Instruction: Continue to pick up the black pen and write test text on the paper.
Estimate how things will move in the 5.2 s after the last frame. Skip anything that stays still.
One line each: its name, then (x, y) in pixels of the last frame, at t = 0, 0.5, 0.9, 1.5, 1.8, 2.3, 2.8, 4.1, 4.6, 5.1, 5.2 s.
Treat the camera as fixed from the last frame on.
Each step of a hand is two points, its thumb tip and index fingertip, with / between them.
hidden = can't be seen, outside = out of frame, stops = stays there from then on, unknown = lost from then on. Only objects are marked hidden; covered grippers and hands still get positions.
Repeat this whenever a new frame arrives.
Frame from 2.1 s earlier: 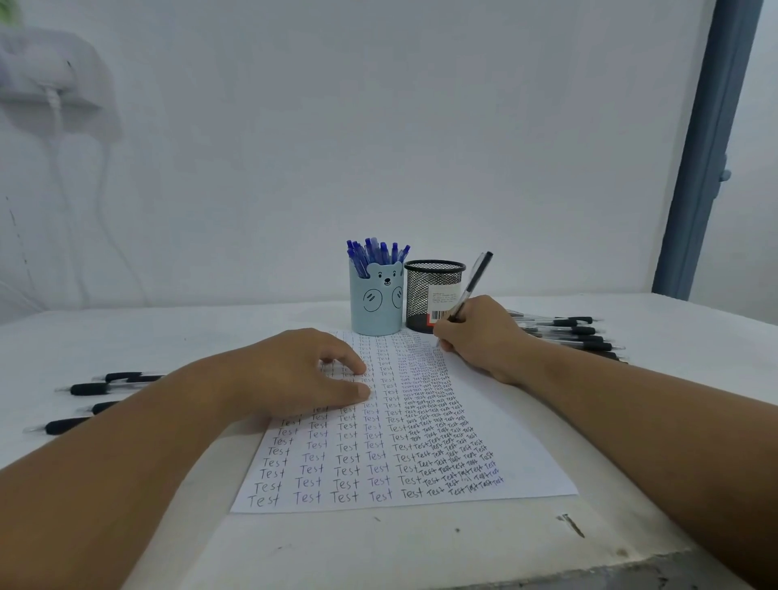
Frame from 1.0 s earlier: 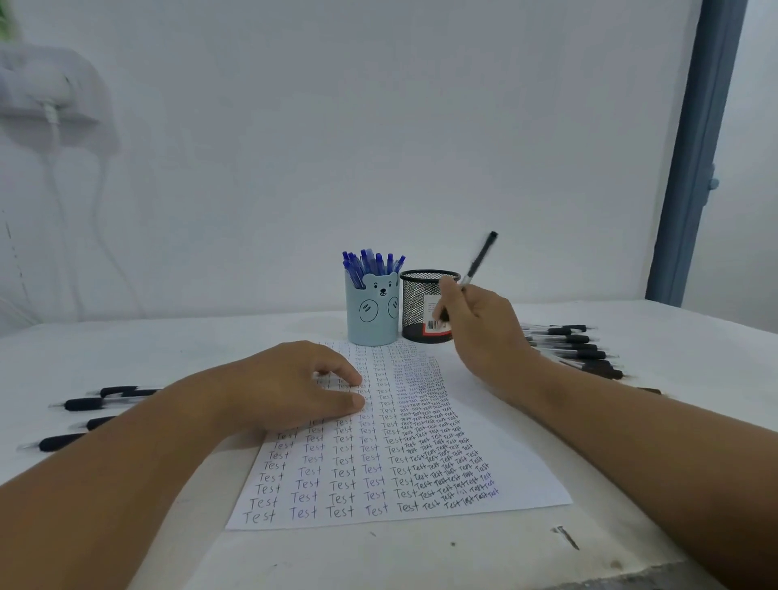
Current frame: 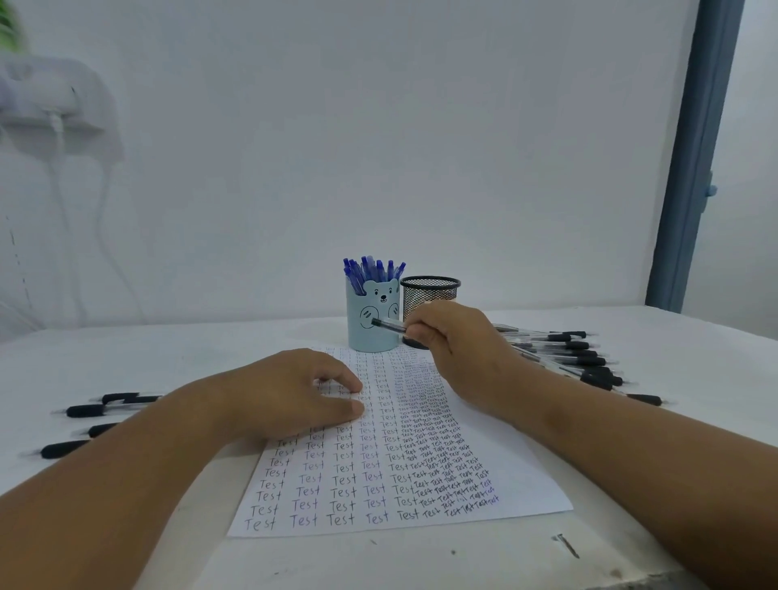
black retractable pen: (405, 328) (489, 313) (513, 332) hidden hidden hidden hidden hidden hidden hidden hidden
black retractable pen: (150, 399) (150, 399) (150, 399) (194, 364) (216, 347) (252, 319) (298, 330) (462, 310) stops
left hand: (369, 403)/(367, 388) (367, 402)/(368, 387) (365, 399)/(365, 389) (258, 390)/(260, 389) (262, 351)/(264, 365) (211, 278)/(215, 288) (254, 292)/(256, 299) (361, 400)/(359, 393) stops
right hand: (411, 324)/(409, 337) (491, 308)/(476, 308) (539, 329)/(503, 323) (397, 383)/(385, 383) (396, 383)/(386, 383) (395, 382)/(386, 383) (375, 360)/(370, 332) (439, 339)/(439, 360) stops

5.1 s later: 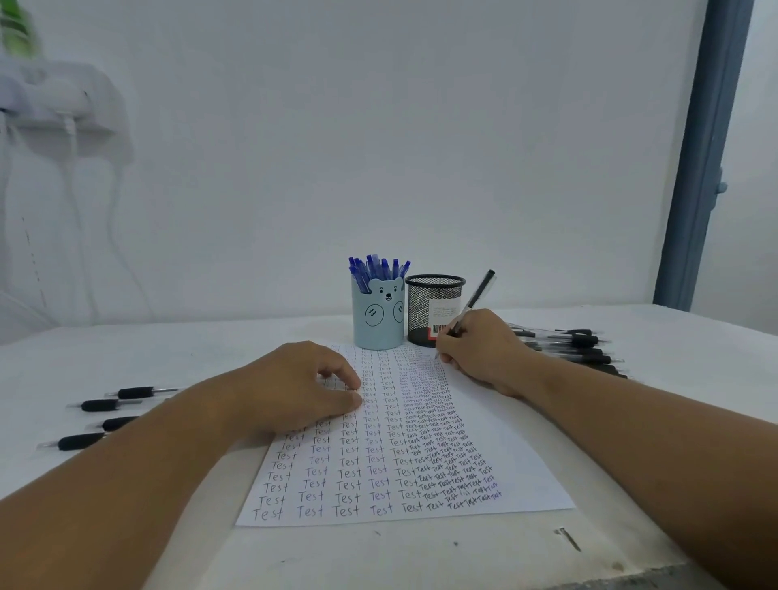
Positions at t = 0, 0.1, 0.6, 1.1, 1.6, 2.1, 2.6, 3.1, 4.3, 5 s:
black retractable pen: (467, 309) (467, 309) (467, 309) (468, 309) (452, 297) (411, 319) (418, 322) (502, 309) hidden hidden
black retractable pen: (167, 391) (167, 391) (167, 391) (167, 391) (167, 391) (167, 391) (167, 391) (167, 391) (189, 384) (222, 309)
left hand: (365, 396)/(364, 389) (365, 395)/(364, 389) (365, 397)/(365, 389) (365, 394)/(364, 389) (364, 396)/(364, 388) (363, 395)/(364, 388) (361, 395)/(363, 387) (361, 394)/(363, 388) (237, 384)/(251, 380) (187, 279)/(189, 288)
right hand: (446, 342)/(443, 358) (445, 341)/(443, 359) (449, 342)/(446, 360) (449, 340)/(447, 357) (433, 293)/(440, 334) (417, 315)/(410, 314) (409, 324)/(425, 345) (503, 307)/(485, 306) (395, 376)/(383, 375) (393, 378)/(381, 380)

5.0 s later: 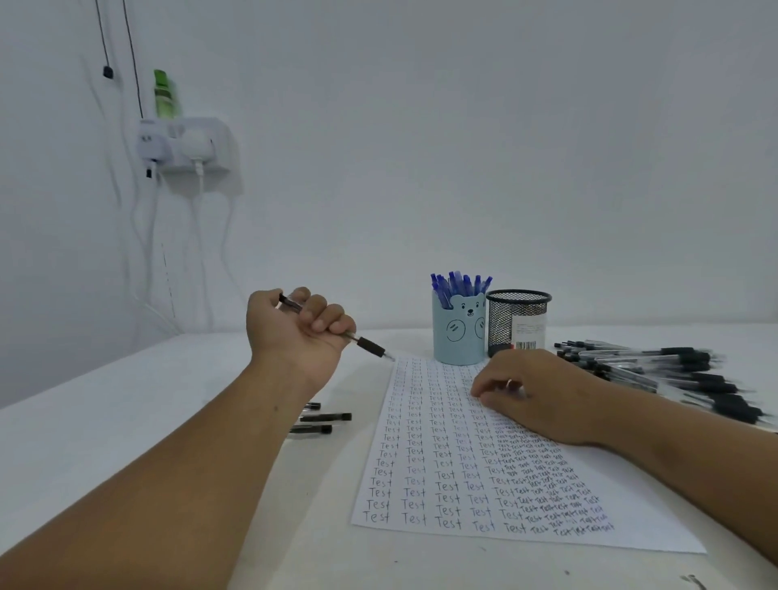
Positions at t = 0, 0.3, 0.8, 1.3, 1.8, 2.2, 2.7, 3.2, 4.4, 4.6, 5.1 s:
black retractable pen: (336, 326) (360, 333) (471, 344) (569, 322) (562, 327) (561, 328) (562, 328) (564, 327) (561, 312) (548, 312) (543, 346)
left hand: (295, 297)/(299, 305) (317, 296)/(321, 306) (423, 311)/(428, 318) (459, 410)/(451, 401) stops
right hand: (479, 395)/(467, 396) (480, 383)/(465, 374) (483, 363)/(478, 359) (530, 355)/(527, 367) (531, 354)/(528, 375) (529, 355)/(529, 377) (532, 358)/(530, 375) (535, 355)/(531, 372) (529, 305)/(530, 346) (528, 314)/(508, 313) (494, 349)/(495, 347)

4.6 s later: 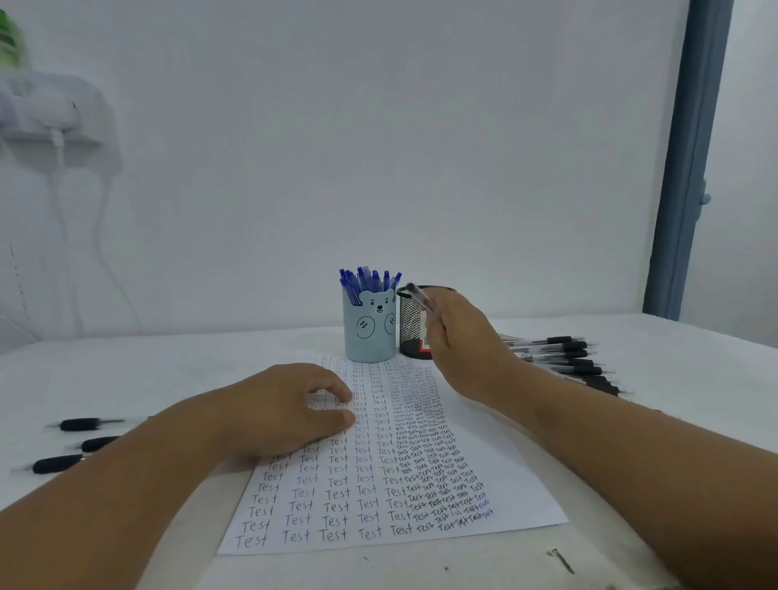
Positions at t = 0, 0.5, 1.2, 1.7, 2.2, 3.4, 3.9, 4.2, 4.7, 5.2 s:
black retractable pen: (428, 305) (414, 342) (524, 333) (515, 334) stops
black retractable pen: (124, 420) (124, 420) (124, 420) (124, 420) (124, 420) (252, 348) (368, 329) (458, 311) (452, 322) (447, 326)
left hand: (357, 411)/(356, 395) (357, 412)/(354, 396) (357, 413)/(353, 399) (349, 401)/(350, 396) (224, 400)/(245, 395) (205, 331)/(187, 308) (290, 315)/(301, 294) (366, 393)/(370, 387) (367, 405)/(368, 395) (366, 407)/(369, 395)
right hand: (431, 309)/(412, 308) (398, 345)/(399, 343) (522, 332)/(491, 331) (442, 341)/(432, 338) (381, 394)/(370, 395) (384, 379)/(366, 373) (389, 347)/(397, 356) (434, 333)/(427, 344) (435, 342)/(435, 364) (427, 348)/(423, 364)

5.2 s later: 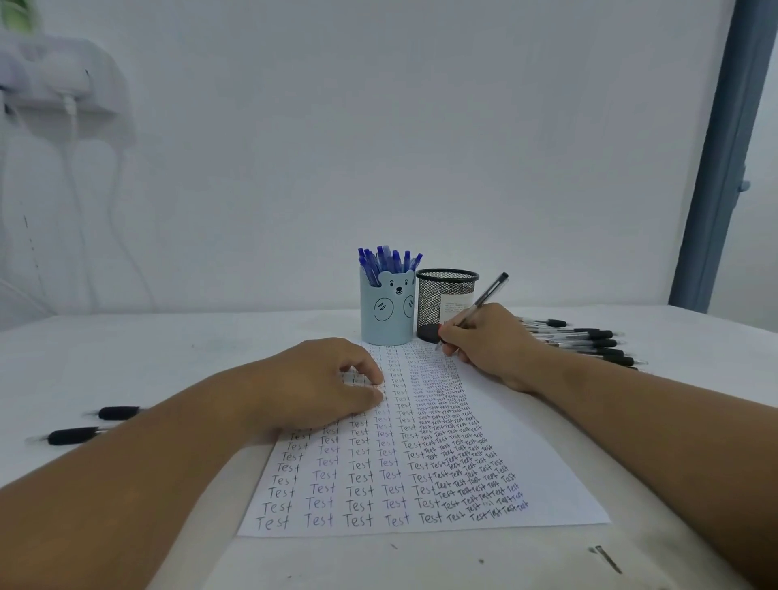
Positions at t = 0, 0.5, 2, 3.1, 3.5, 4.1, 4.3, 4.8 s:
black retractable pen: (473, 309) (474, 307) (475, 307) (492, 274) (473, 281) (508, 309) (566, 307) hidden
left hand: (387, 390)/(389, 378) (386, 391)/(388, 379) (385, 391)/(388, 378) (382, 391)/(387, 380) (376, 380)/(384, 383) (351, 366)/(365, 371) (350, 363)/(362, 373) (307, 360)/(321, 361)
right hand: (447, 333)/(442, 349) (450, 331)/(444, 349) (448, 329)/(445, 348) (472, 272)/(454, 308) (463, 288)/(457, 286) (491, 312)/(479, 309) (560, 314)/(524, 304) (500, 315)/(482, 317)

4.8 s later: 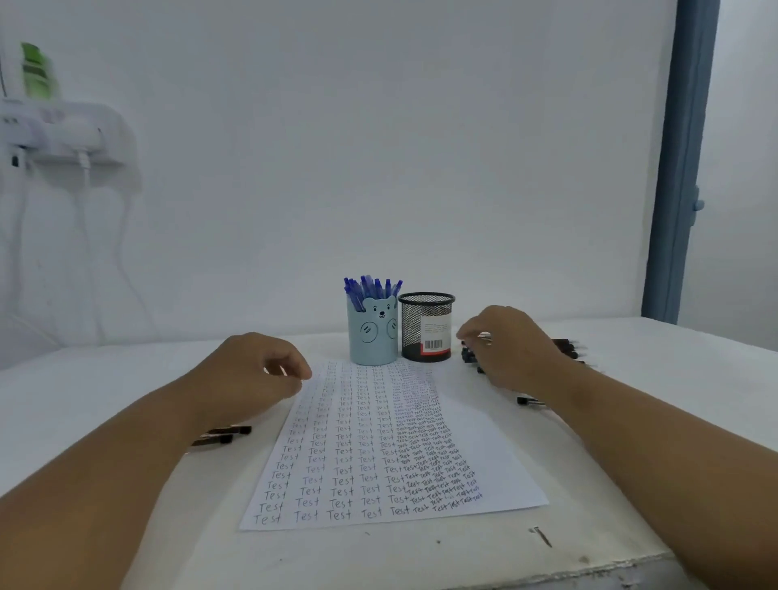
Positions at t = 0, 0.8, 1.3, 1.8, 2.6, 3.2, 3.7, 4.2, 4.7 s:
black retractable pen: (214, 431) (189, 424) (242, 338) (327, 362) (454, 326) stops
left hand: (299, 381)/(311, 381) (246, 413)/(249, 418) (213, 286)/(237, 294) (286, 322)/(281, 329) (369, 411)/(365, 400) stops
right hand: (473, 334)/(457, 336) (388, 394)/(381, 398) (387, 396)/(384, 402) (352, 402)/(348, 370) (438, 346)/(438, 363) (436, 347)/(435, 370) (438, 347)/(437, 368) (439, 345)/(440, 368) (442, 345)/(446, 368)

